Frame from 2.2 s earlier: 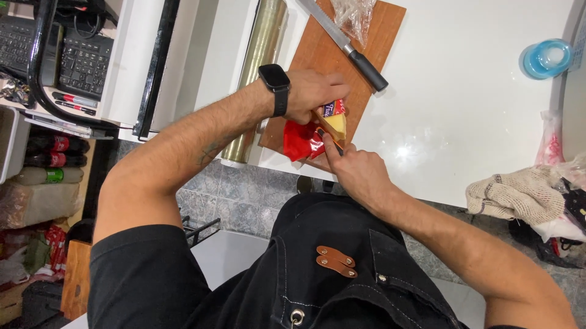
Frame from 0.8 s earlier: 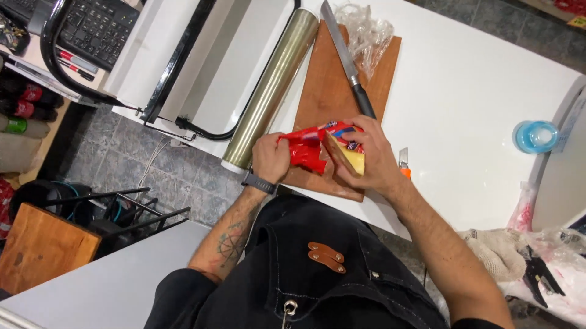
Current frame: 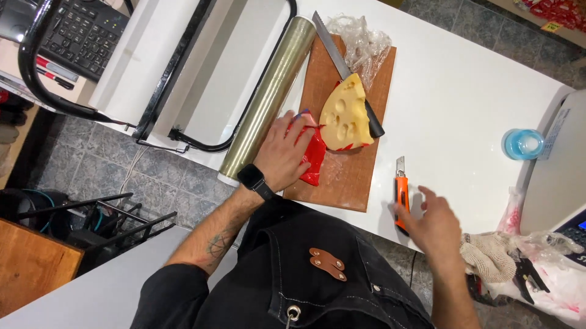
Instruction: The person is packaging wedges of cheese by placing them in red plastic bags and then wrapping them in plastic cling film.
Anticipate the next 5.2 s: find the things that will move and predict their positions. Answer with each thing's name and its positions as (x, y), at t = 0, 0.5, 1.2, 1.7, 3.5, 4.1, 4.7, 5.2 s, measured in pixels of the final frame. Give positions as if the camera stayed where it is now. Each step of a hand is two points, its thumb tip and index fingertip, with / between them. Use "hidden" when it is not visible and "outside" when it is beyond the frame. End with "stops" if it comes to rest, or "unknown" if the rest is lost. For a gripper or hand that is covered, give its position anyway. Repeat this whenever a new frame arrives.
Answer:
red plastic wrapper piece: (312, 154) (310, 150) (312, 152) (308, 154) (521, 288) stops
orange utility knife: (401, 196) (385, 202) (323, 139) (363, 200) hidden (353, 169) stops
left hand: (309, 162)/(311, 129) (308, 170)/(312, 122) (311, 175)/(309, 141) (304, 178)/(307, 137) outside outside outside outside
right hand: (391, 206)/(419, 190) (384, 226)/(381, 208) (334, 175)/(331, 149) (378, 240)/(378, 210) (503, 299)/(495, 300) (583, 312)/outside outside outside

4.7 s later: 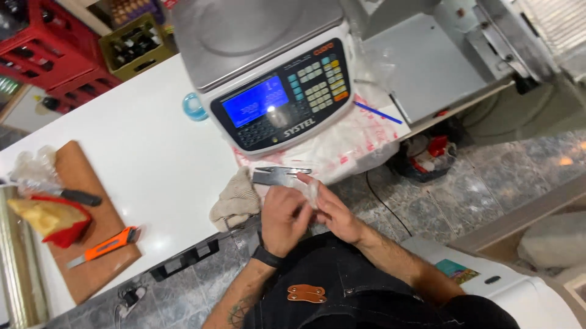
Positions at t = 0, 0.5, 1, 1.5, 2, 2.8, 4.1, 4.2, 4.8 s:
crumpled clear plastic wrap: (35, 168) (35, 168) (35, 168) (35, 168) (35, 168) (22, 153) (516, 173) (475, 144) hidden
small clear plastic scrap: (309, 192) (455, 178) hidden hidden hidden hidden hidden hidden hidden
beige knitted cloth: (235, 201) (235, 201) (235, 201) (230, 190) (193, 206) (191, 201) stops
left hand: (311, 201)/(308, 204) (385, 198)/(381, 189) (345, 220)/(330, 211) (235, 204)/(221, 192) (186, 212)/(179, 221) (65, 295)/(60, 298) (271, 243)/(263, 226) (275, 246)/(268, 228) (245, 262)/(238, 249)
right hand: (314, 199)/(299, 174) (462, 172)/(461, 170) (410, 172)/(411, 186) (254, 205)/(225, 194) (201, 200)/(204, 196) (12, 147)/outside (536, 172)/(542, 170) (502, 156)/(513, 168) (261, 237)/(253, 223)

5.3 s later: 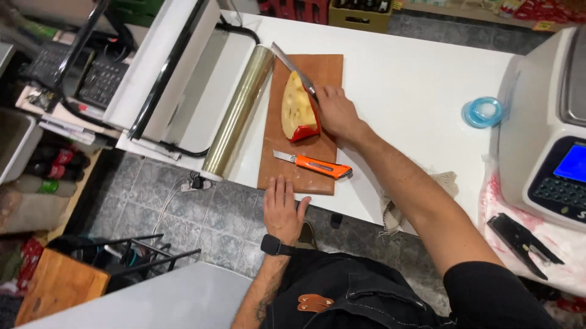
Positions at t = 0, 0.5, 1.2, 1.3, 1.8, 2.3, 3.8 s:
orange utility knife: (317, 165) (317, 165) (317, 165) (317, 165) (317, 165) (295, 164) (468, 216)
long black-handled knife: (302, 78) outside outside outside hidden hidden hidden
beige knitted cloth: (421, 196) (421, 196) (427, 160) (429, 143) (425, 239) (268, 237) (441, 208)
wooden cutting board: (302, 123) (302, 123) (302, 123) (302, 123) (302, 123) (302, 123) (290, 127)
left hand: (310, 198)/(293, 184) (318, 199)/(306, 181) (427, 172)/(417, 162) (440, 149)/(432, 140) (435, 244)/(422, 233) (235, 233)/(263, 234) (303, 190)/(278, 159)
right hand: (320, 112)/(319, 88) outside outside outside (444, 260)/(458, 236) (304, 194)/(303, 171) (321, 83)/(327, 60)

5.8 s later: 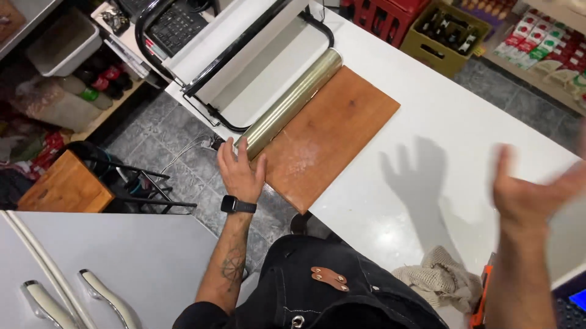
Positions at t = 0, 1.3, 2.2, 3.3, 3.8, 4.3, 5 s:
cheese wedge with red rind: (343, 128) (343, 128) (343, 128) (343, 128) (343, 128) (343, 128) outside
sheet of cling film: hidden hidden (296, 92) (346, 133) (366, 170) (363, 178) (363, 178)
left hand: (264, 155)/(247, 141) (273, 132)/(263, 126) (273, 138)/(270, 139) (344, 192)/(350, 199) (377, 255)/(383, 250) (462, 302)/(460, 294) outside

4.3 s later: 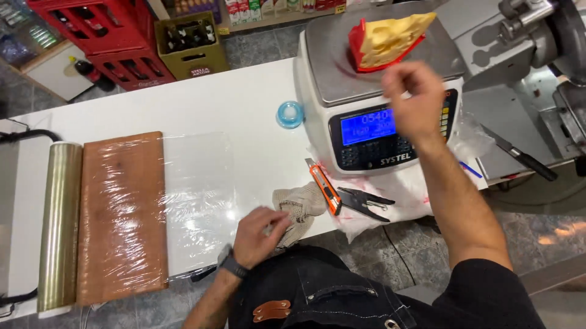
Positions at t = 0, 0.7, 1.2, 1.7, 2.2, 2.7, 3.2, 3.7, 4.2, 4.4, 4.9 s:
cheese wedge with red rind: (386, 41) (338, 42) (119, 198) (111, 217) (111, 217) (111, 217) (111, 217) (129, 209) (128, 216) (144, 213) (104, 220)
sheet of cling film: (160, 210) (160, 210) (160, 210) (160, 210) (165, 213) (150, 212) (109, 217) (101, 221) (102, 227) (116, 223) (94, 226)
left hand: (290, 219)/(288, 214) (318, 56)/(304, 53) (135, 219)/(98, 244) (165, 235)/(134, 250) (176, 266)/(179, 272) (183, 249)/(193, 245) (94, 280)/(115, 268) (73, 277)/(75, 260) (170, 227)/(97, 240) (170, 226)/(108, 235) (92, 234)/(96, 234)
right hand: (382, 83)/(382, 80) (349, 23)/(351, 35) (142, 197)/(85, 184) (151, 192)/(104, 180) (170, 152)/(173, 149) (182, 154)/(186, 155) (113, 119)/(139, 124) (92, 169)/(91, 184) (174, 212)/(108, 206) (174, 205)/(122, 203) (109, 202)/(96, 207)

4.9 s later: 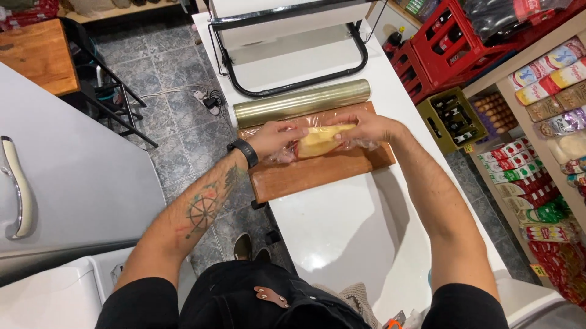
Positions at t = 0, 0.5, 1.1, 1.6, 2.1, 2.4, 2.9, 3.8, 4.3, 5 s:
cheese wedge with red rind: (320, 141) (321, 140) (329, 139) (333, 150) (322, 143) (322, 143) (322, 143) (322, 143) (322, 143) (323, 119)
orange utility knife: (395, 323) (395, 323) (395, 323) (395, 323) outside outside (355, 84) (329, 270) (386, 301) (386, 301)
roll of cling film: (302, 102) (302, 102) (302, 102) (302, 102) (302, 102) (295, 93) (294, 97) (296, 89) (306, 81) (306, 81)
sheet of cling film: (318, 137) (317, 135) (324, 136) (319, 145) (307, 143) (307, 143) (307, 143) (307, 143) (307, 143) (318, 129)
left hand: (309, 136)/(302, 130) (272, 129)/(254, 117) (319, 167)/(318, 140) (344, 167)/(325, 141) (286, 93)/(295, 84) (278, 95)/(288, 90) (282, 106)/(302, 94) (283, 105)/(304, 91) (294, 107)/(306, 105) (298, 81)/(316, 118)
right hand: (336, 140)/(326, 125) (391, 133)/(390, 110) (333, 178)/(360, 172) (339, 232)/(353, 219) outside outside (324, 102)/(361, 101) (309, 279)/(323, 284) (362, 230)/(370, 231) (308, 114)/(347, 137)

